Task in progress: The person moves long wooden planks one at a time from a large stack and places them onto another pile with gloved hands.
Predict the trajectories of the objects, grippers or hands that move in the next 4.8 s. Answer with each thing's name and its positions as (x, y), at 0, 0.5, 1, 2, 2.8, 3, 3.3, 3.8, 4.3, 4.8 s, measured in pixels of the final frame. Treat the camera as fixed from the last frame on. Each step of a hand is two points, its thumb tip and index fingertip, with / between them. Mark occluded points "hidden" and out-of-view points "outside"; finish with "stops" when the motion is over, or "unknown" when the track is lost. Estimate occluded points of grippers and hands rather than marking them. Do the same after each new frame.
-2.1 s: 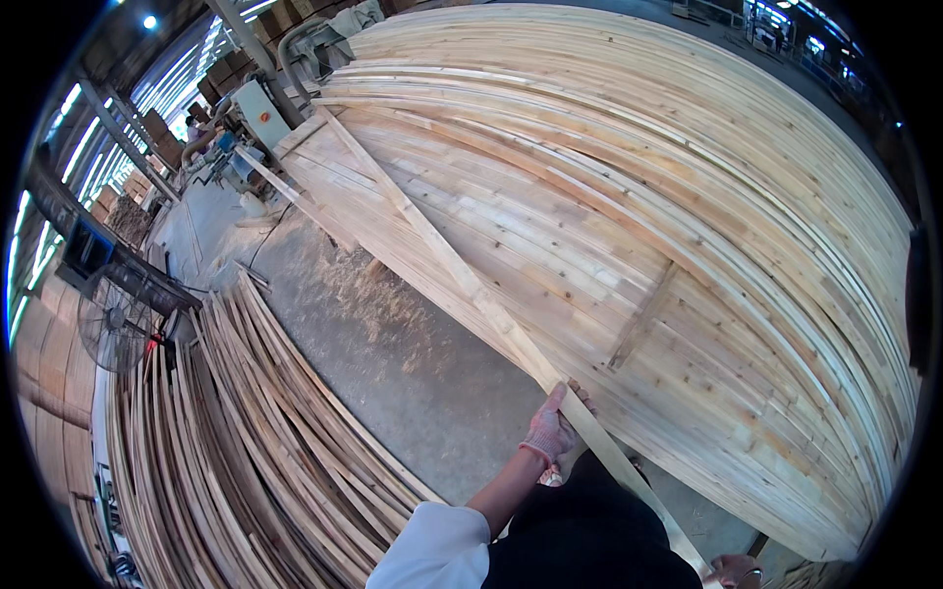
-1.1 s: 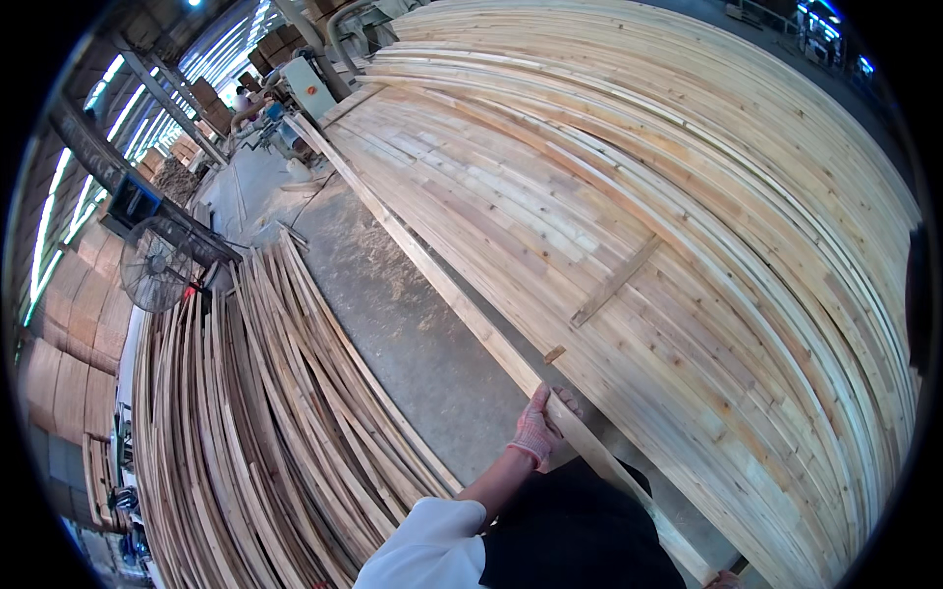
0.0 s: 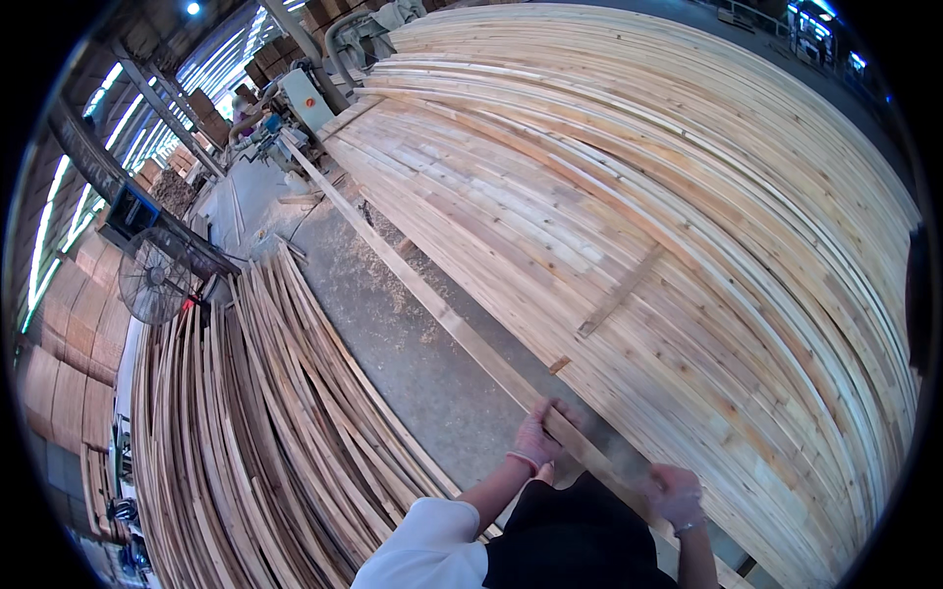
long pale wooden plank: (508, 381) (649, 453) (550, 320) (468, 259) (477, 211) (432, 199) (337, 124) (337, 124) (337, 124) hidden
long reddish-tinted wooden plank: hidden hidden hidden (680, 263) (680, 263) (680, 263) (676, 271) (605, 310) (540, 333) (566, 367)
left hand: (553, 400)/(562, 404) (581, 415)/(588, 422) (542, 346)/(555, 353) (533, 400)/(549, 388) (528, 371)/(539, 385) (492, 341)/(503, 353) (492, 356)/(494, 367) (549, 364)/(572, 380) (512, 284)/(546, 290) (579, 358)/(593, 374)
right hand: (645, 487)/(657, 482) (752, 566)/(754, 568) (767, 534)/(757, 549) (502, 338)/(516, 337) (568, 375)/(581, 369) (693, 349)/(707, 341) (777, 363)/(791, 361) (712, 469)/(729, 466) (640, 535)/(657, 534) (706, 555)/(703, 563)

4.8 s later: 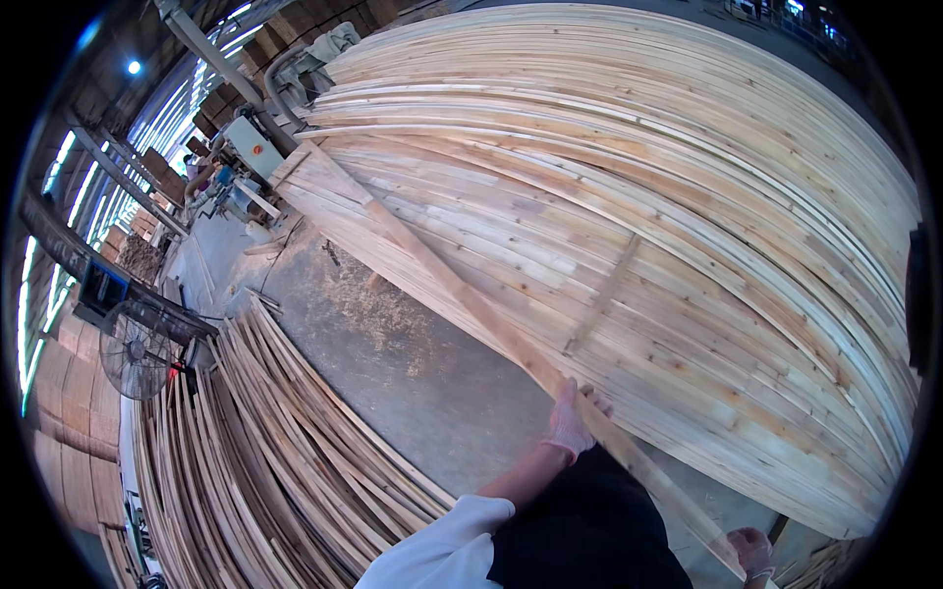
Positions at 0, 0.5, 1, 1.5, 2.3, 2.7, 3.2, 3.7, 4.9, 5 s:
long reddish-tinted wooden plank: (557, 383) (539, 419) (508, 385) (510, 412) (502, 385) (443, 323) (484, 367) (434, 341) hidden hidden
left hand: (568, 376)/(586, 389) (557, 415)/(576, 423) (511, 390)/(528, 391) (599, 492)/(610, 483) (512, 393)/(524, 391) (401, 293)/(411, 293) (509, 414)/(540, 414) (455, 361)/(471, 363) (678, 184)/(669, 198) (676, 184)/(667, 196)
right hand: (735, 534)/(735, 541) (745, 541)/(747, 547) (732, 484)/(725, 505) (542, 438)/(546, 429) (819, 530)/(820, 537) (754, 469)/(751, 488) (557, 392)/(571, 400) (593, 415)/(601, 406) (737, 351)/(737, 353) (738, 350)/(737, 352)

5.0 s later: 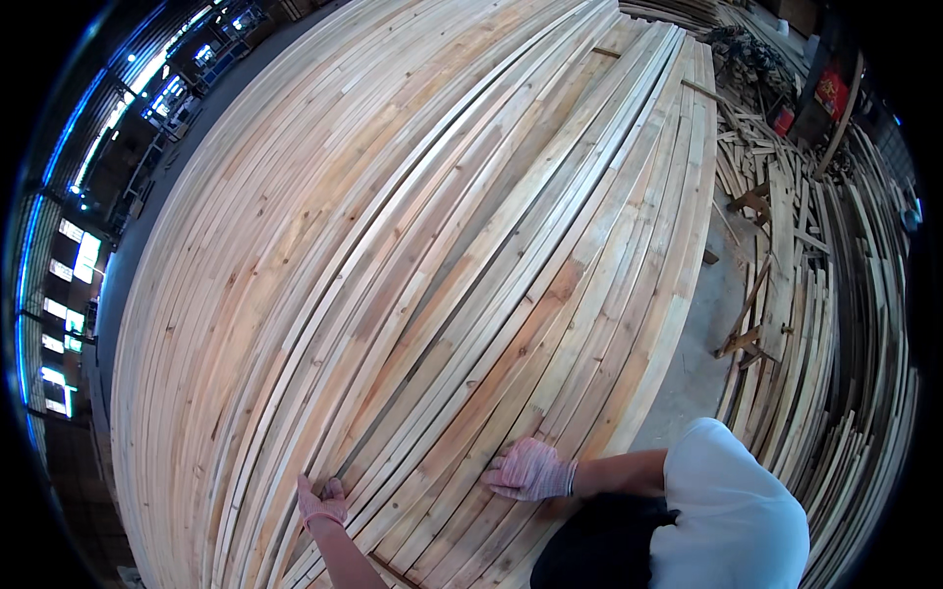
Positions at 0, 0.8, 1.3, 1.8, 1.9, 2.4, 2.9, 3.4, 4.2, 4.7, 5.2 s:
long yellowish wooden plank: (354, 414) (436, 478) (597, 561) (617, 586) (616, 585) outside outside outside outside outside outside
left hand: (297, 473)/(311, 478) outside/(344, 587) outside outside outside outside outside outside outside outside outside
right hand: (496, 486)/(497, 478) (560, 458)/(547, 433) (701, 447)/(691, 436) (706, 450)/(700, 442) (693, 448)/(690, 441) (688, 371)/(695, 366) (681, 427)/(675, 409) (670, 508)/(644, 487) outside/(585, 580) outside outside/(566, 588)

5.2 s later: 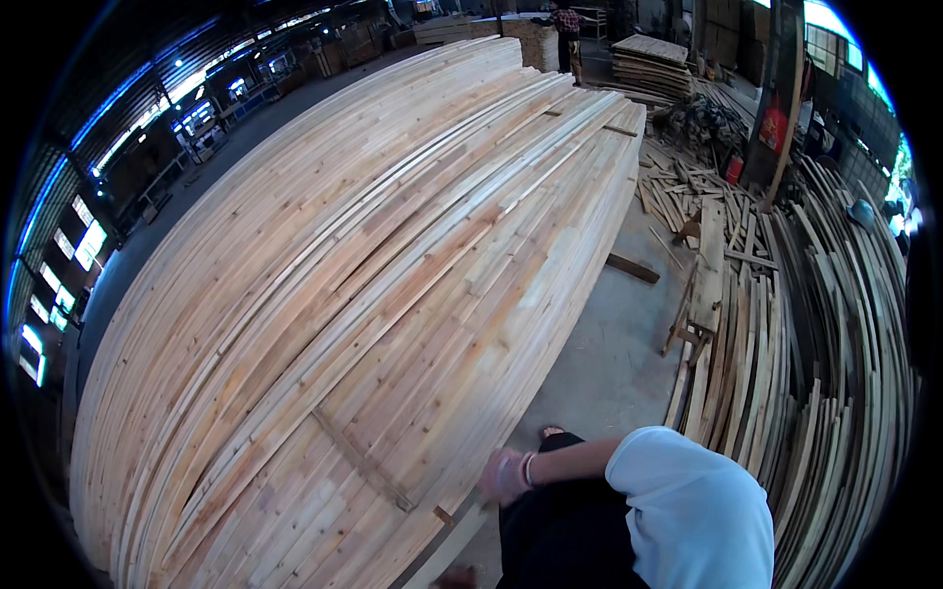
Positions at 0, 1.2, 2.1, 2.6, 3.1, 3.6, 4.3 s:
long yellowish wooden plank: (415, 580) outside hidden hidden hidden hidden hidden
long knotty wooden plank: hidden (298, 300) (288, 410) (315, 508) outside outside outside
left hand: (431, 580)/(443, 569) (388, 572)/(394, 562) (330, 485)/(340, 477) (328, 516)/(338, 507) outside/(350, 575) (484, 525)/(485, 509) (439, 560)/(440, 543)
right hand: (507, 500)/(502, 487) (403, 207)/(402, 223) (444, 224)/(450, 230) (507, 285)/(513, 274) (551, 317)/(533, 307) (491, 503)/(487, 492) (597, 264)/(605, 263)

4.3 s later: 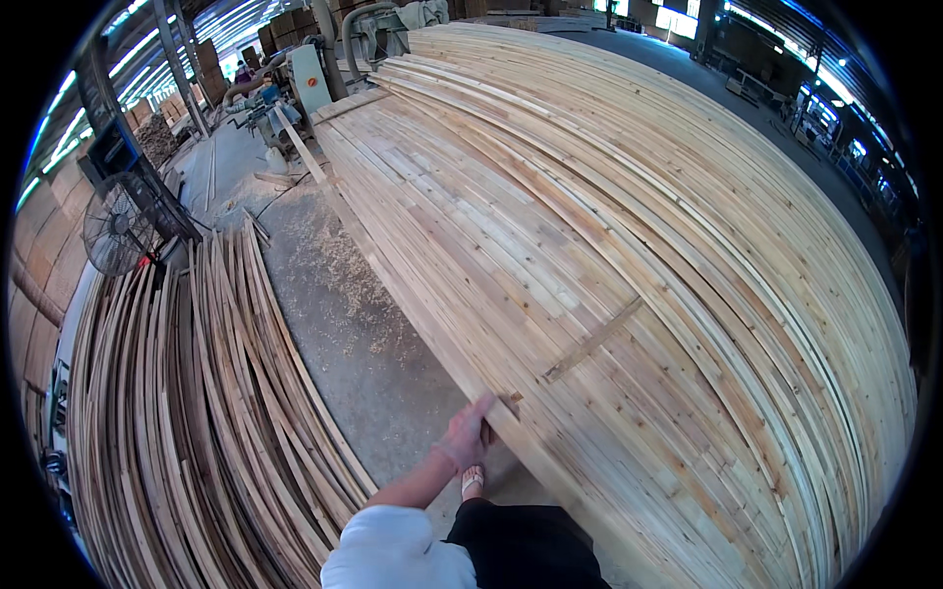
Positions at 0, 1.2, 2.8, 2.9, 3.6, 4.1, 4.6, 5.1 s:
long knotty wooden plank: (474, 386) (455, 352) (449, 101) (449, 101) hidden hidden hidden hidden
long bowed wooden plank: hidden hidden (737, 329) (737, 330) (689, 309) (603, 350) (580, 400) (598, 481)
left hand: (489, 393)/(505, 398) (470, 387)/(479, 398) (462, 396)/(454, 405) (464, 380)/(461, 391) (501, 386)/(495, 397) (644, 396)/(655, 399) (616, 443)/(629, 440) (661, 533)/(675, 522)
right hand: outside (511, 431)/(524, 433) (786, 412)/(798, 396) (786, 412)/(797, 396) (780, 417)/(786, 404) (703, 525)/(721, 491) outside outside/(768, 583)

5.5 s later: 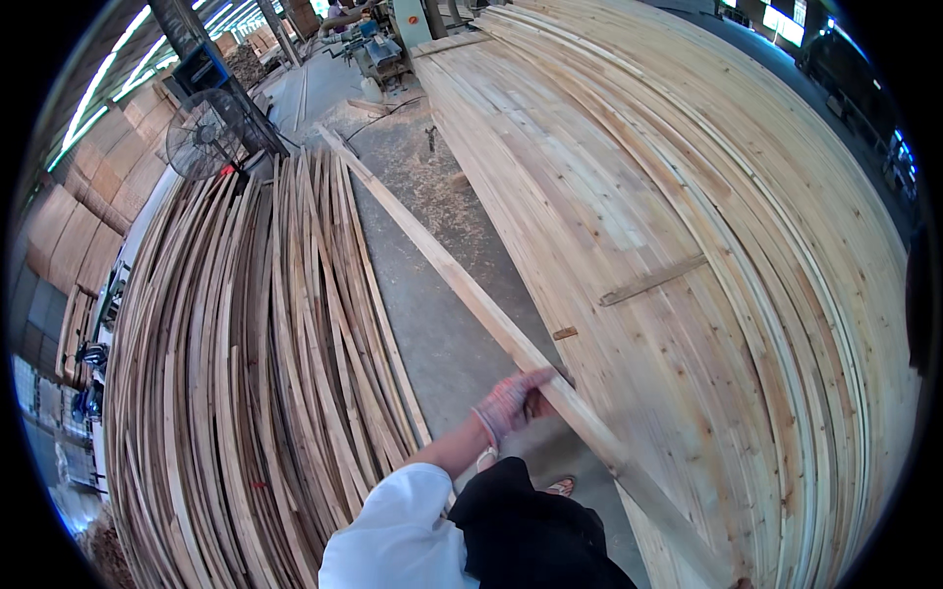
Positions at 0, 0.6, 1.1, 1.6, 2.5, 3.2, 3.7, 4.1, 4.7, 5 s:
long bowed wooden plank: (557, 390) (504, 358) (478, 334) (428, 438) (398, 497) hidden hidden hidden hidden hidden
long light wooden plank: hidden hidden hidden hidden hidden hidden hidden (760, 249) (740, 259) (735, 260)
left hand: (548, 366)/(563, 372) (460, 371)/(439, 328) (526, 358)/(528, 338) unknown
right hand: outside/(739, 581) (579, 461)/(584, 424) (507, 449)/(509, 406) (488, 442)/(487, 408) (501, 452)/(512, 441) (527, 457)/(534, 459) (745, 382)/(748, 381) (841, 378)/(830, 373) (844, 404)/(836, 403) (795, 460)/(791, 462)

